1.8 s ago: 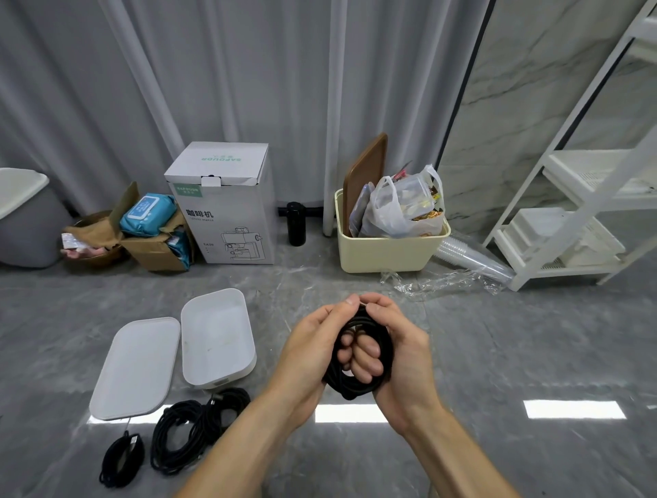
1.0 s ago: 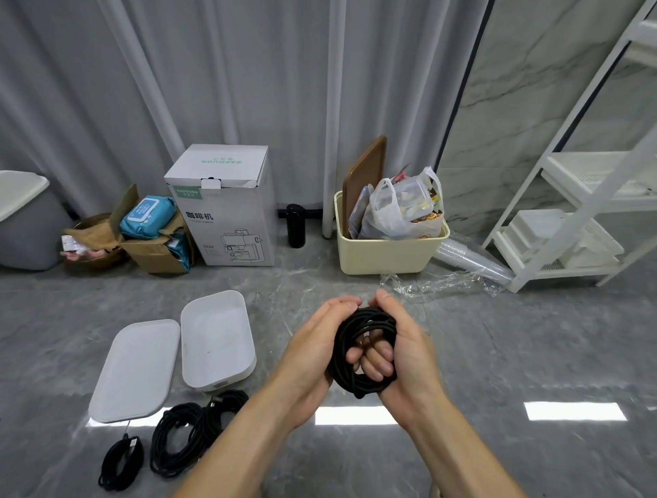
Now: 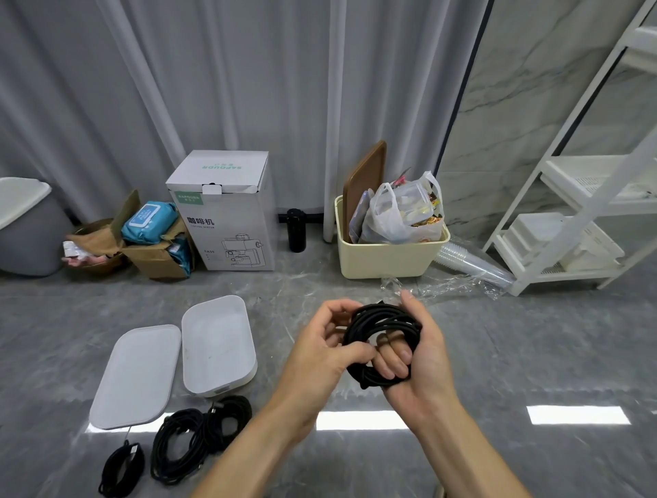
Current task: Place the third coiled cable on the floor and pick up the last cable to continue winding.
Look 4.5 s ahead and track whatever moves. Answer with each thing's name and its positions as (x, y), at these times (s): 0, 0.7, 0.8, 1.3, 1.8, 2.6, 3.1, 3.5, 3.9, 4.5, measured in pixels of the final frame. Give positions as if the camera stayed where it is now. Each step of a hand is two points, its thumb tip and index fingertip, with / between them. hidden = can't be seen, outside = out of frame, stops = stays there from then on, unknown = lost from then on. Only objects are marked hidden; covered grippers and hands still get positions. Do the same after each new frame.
small black coiled cable: (381, 344) (388, 349) (379, 353) (375, 351) (376, 356) (352, 333) (369, 344) (362, 346) (359, 344) (364, 335)
left hand: (376, 355)/(370, 313) (373, 317)/(377, 316) (364, 306)/(392, 319) (346, 302)/(358, 313) (392, 344)/(388, 313) (337, 315)/(346, 316) (384, 297)/(378, 307) (356, 288)/(356, 327) (338, 280)/(368, 314) (349, 292)/(357, 324)
right hand: (402, 293)/(412, 343) (403, 298)/(393, 328) (395, 300)/(372, 321) (390, 295)/(372, 319) (388, 306)/(388, 333) (382, 302)/(352, 312) (391, 291)/(376, 307) (380, 292)/(364, 313) (350, 322)/(355, 299) (360, 313)/(354, 296)

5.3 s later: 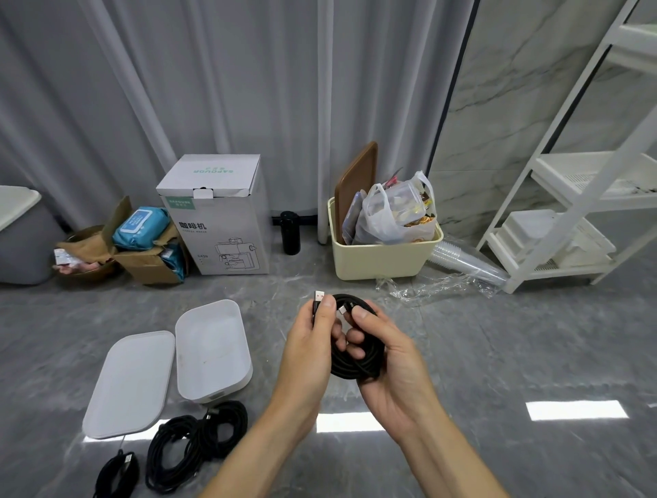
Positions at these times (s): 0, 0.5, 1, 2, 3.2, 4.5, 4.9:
small black coiled cable: (352, 337) (347, 335) (349, 333) (339, 336) (349, 324) hidden hidden
left hand: (330, 295)/(342, 317) (329, 296)/(337, 320) (346, 313)/(350, 306) (344, 314)/(350, 302) (343, 284)/(352, 286) unknown
right hand: (347, 314)/(346, 298) (337, 314)/(343, 299) (352, 297)/(342, 292) (336, 297)/(330, 281) (352, 286)/(343, 269) unknown

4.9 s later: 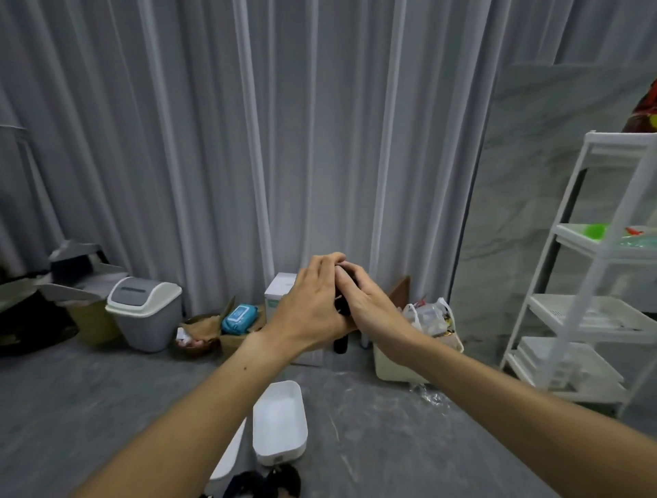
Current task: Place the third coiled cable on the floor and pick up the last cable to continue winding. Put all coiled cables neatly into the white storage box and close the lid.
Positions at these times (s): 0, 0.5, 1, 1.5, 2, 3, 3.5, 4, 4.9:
small black coiled cable: (344, 300) (272, 349) (250, 394) (249, 416) (277, 432) (317, 451) (306, 450) stops
medium black coiled cable: (282, 482) (282, 482) (282, 482) (282, 482) (282, 482) (282, 482) (282, 482) (288, 479) (289, 465)
left hand: (357, 314)/(345, 256) (297, 365)/(289, 330) (265, 415)/(256, 383) (264, 436)/(251, 411) (288, 454)/(280, 429) (326, 476)/(323, 452) (288, 477)/(290, 468) outside/(290, 463) outside/(295, 455)
right hand: (334, 269)/(326, 265) (276, 328)/(269, 327) (280, 388)/(277, 392) (286, 448)/(290, 431) (303, 461)/(306, 442) (345, 459)/(341, 436) (328, 452)/(327, 433) (319, 457)/(320, 440) (318, 442)/(317, 428)

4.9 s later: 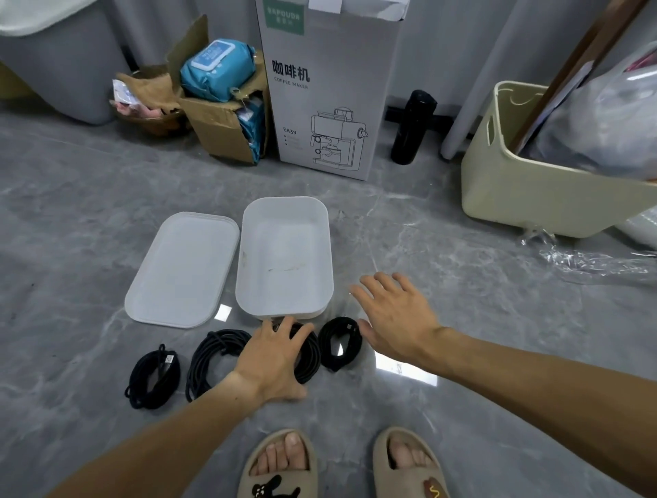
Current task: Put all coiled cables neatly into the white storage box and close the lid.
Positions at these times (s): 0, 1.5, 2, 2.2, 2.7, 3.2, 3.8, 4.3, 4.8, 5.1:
medium black coiled cable: (298, 353) (290, 285) (292, 321) stops
left hand: (308, 385)/(312, 317) (309, 302)/(294, 254) (254, 276)/(247, 257) (245, 285)/(248, 270) (246, 306)/(252, 284) (250, 316)/(255, 292) (251, 321)/(256, 297) (256, 327)/(254, 301) (263, 391)/(238, 329) (259, 402)/(242, 340)
right hand: (357, 315)/(356, 288) (340, 282)/(334, 258) (335, 290)/(326, 268) (333, 299)/(321, 283) (332, 319)/(340, 325) (336, 328)/(344, 334) (338, 335)/(348, 340) (336, 348)/(338, 336) (319, 339)/(336, 315) (321, 329)/(336, 312)

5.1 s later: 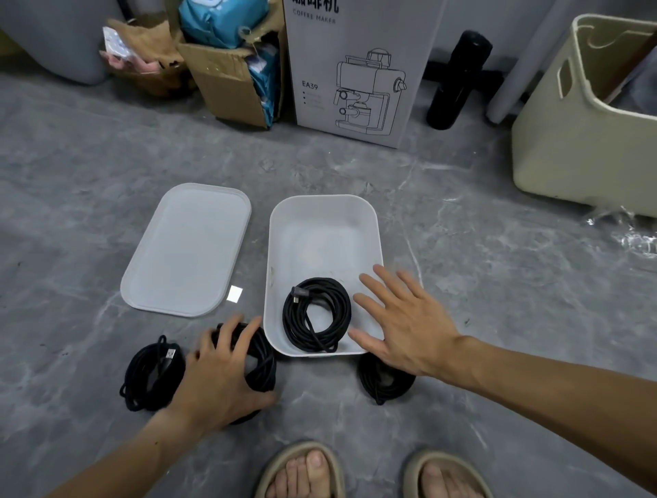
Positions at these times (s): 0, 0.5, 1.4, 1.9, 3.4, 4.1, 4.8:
large black coiled cable: (239, 368) (217, 333) (334, 229) (327, 239) (327, 245) stops
small black coiled USB cable: (153, 375) (153, 375) (153, 375) (153, 375) (153, 375) (145, 375) (198, 314)
left hand: (277, 407)/(256, 332) (247, 363)/(228, 288) (355, 255)/(345, 193) (351, 256)/(335, 202) (253, 313)/(251, 291) (194, 383)/(158, 334) (222, 324)/(199, 275)
right hand: (352, 324)/(367, 302) (353, 319)/(371, 305) (354, 326)/(372, 303) (355, 328)/(361, 294) (334, 359)/(344, 317) (284, 358)/(303, 321) (302, 346)/(324, 317)

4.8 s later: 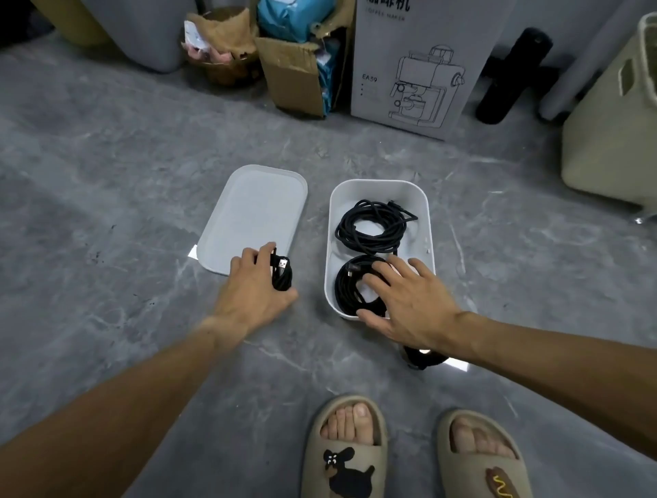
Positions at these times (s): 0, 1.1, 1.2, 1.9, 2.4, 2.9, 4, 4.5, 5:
small black coiled USB cable: (277, 272) (382, 209) (383, 210) (384, 215) (386, 213) (383, 212) stops
left hand: (292, 285)/(271, 242) (396, 224)/(381, 191) (397, 224)/(384, 191) (376, 216)/(381, 221) (375, 218)/(379, 220) (369, 216)/(364, 205) (377, 222)/(369, 196) (389, 223)/(385, 200) (425, 268)/(427, 233)
right hand: (361, 309)/(377, 288) (397, 271)/(407, 255) (397, 272)/(409, 255) (389, 220)/(383, 233) (383, 219)/(381, 221) (377, 225)/(375, 226) (381, 250)/(382, 212) (391, 234)/(395, 205) (429, 284)/(432, 257)

